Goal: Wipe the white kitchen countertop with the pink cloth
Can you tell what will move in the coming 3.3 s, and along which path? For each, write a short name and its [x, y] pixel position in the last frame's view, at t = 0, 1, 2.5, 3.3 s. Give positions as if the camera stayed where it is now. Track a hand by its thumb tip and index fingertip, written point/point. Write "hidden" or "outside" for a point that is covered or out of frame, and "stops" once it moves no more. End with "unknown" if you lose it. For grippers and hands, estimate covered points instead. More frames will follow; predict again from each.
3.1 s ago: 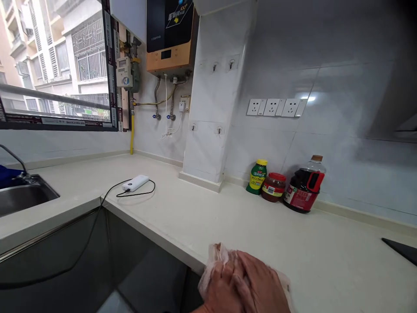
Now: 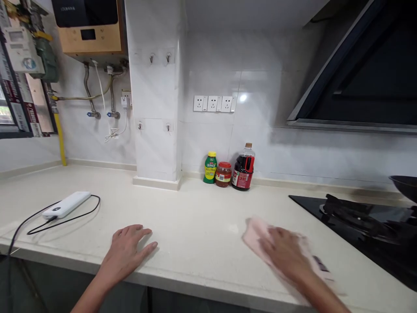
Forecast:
pink cloth: [281, 254] [291, 228] hidden [174, 263]
left hand: [152, 243]/[151, 234] [152, 247]/[151, 236] [151, 241]/[150, 232] [170, 266]/[168, 240]
right hand: [262, 239]/[261, 233] [273, 226]/[271, 220] unknown

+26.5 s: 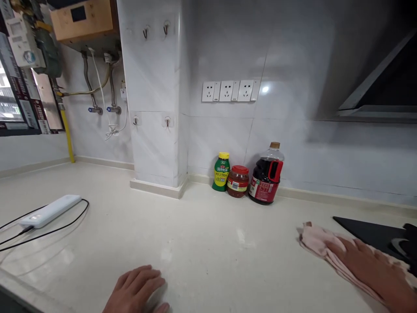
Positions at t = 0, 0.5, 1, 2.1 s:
pink cloth: hidden [266, 219] [200, 222] [319, 295]

